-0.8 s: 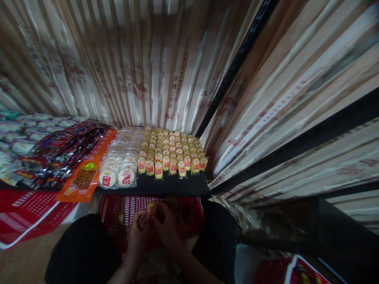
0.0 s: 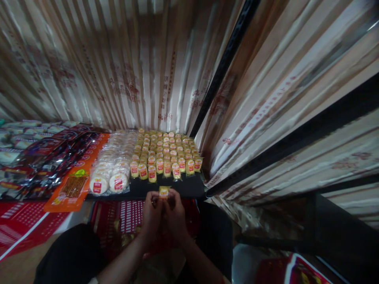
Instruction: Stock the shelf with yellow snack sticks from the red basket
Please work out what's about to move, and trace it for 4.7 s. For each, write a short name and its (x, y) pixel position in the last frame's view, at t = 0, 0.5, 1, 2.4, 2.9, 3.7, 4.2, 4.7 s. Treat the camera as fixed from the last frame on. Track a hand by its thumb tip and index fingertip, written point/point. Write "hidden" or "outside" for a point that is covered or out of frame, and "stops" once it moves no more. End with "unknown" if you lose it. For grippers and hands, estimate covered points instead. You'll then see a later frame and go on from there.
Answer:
yellow snack pack with red label: (164, 192) (171, 182) (180, 177) (184, 170) stops
left hand: (162, 199)/(159, 197) (168, 183)/(167, 181) (178, 179)/(176, 176) (172, 184)/(175, 172) (174, 186)/(179, 176) (177, 185)/(182, 174) stops
right hand: (165, 200)/(167, 191) (180, 181)/(179, 175) (182, 183)/(184, 177) (184, 176)/(185, 176) (185, 175)/(184, 176) (192, 178)/(191, 177) (193, 181)/(189, 176) (193, 181)/(189, 177)

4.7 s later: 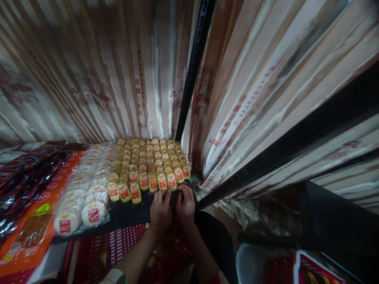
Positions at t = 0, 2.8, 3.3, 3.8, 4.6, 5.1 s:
yellow snack pack with red label: hidden hidden hidden hidden (120, 249) (135, 241)
left hand: (165, 202)/(171, 188) (113, 247)/(117, 250) (121, 242)/(126, 240) unknown

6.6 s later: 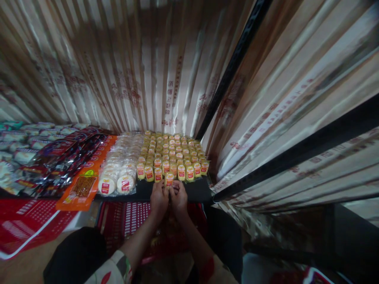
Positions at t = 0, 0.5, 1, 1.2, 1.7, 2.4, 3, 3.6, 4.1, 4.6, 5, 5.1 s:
left hand: (165, 188)/(165, 181) (163, 187)/(164, 180) (160, 186)/(162, 178) (156, 186)/(160, 178) (156, 186)/(160, 180) (154, 187)/(160, 180) (154, 180)/(152, 169) (155, 179)/(153, 167) (154, 190)/(155, 178) (158, 189)/(161, 177) (189, 183)/(192, 173) (189, 181)/(192, 172)
right hand: (171, 187)/(172, 184) (170, 185)/(170, 183) (168, 184)/(169, 181) (169, 183)/(168, 181) (165, 180)/(166, 180) (165, 180)/(164, 180) (168, 180)/(167, 179) (167, 178)/(174, 168) (166, 181)/(171, 171) (187, 179)/(197, 170) (202, 169)/(208, 163) (201, 169)/(207, 163)

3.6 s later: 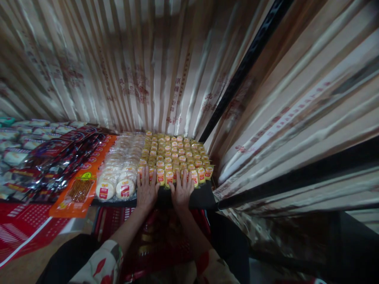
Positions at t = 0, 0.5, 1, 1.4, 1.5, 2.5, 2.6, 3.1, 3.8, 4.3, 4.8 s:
left hand: (156, 183)/(155, 171) (156, 195)/(157, 183) (160, 195)/(163, 182) (193, 188)/(196, 178) (192, 186)/(196, 176) (193, 186)/(196, 174) (193, 185)/(196, 173) (145, 154)/(144, 149) (151, 156)/(149, 148) stops
right hand: (170, 182)/(176, 172) (169, 186)/(174, 176) (191, 184)/(201, 175) (206, 174)/(213, 168) (205, 174)/(211, 167) (204, 166)/(210, 161) (204, 166)/(211, 161) (196, 175)/(207, 166) (143, 146)/(143, 147) (144, 146)/(147, 147) (147, 146)/(148, 147)

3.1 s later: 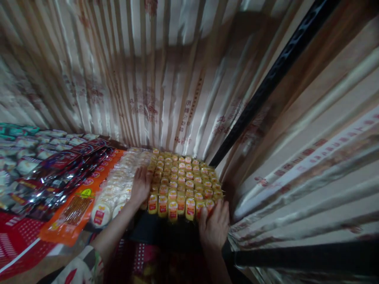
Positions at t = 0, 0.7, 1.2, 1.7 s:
left hand: (148, 175)/(148, 169) (154, 177)/(154, 168) stops
right hand: (205, 209)/(219, 199) (148, 164)/(148, 166) (149, 165)/(152, 166) (152, 165)/(153, 166)

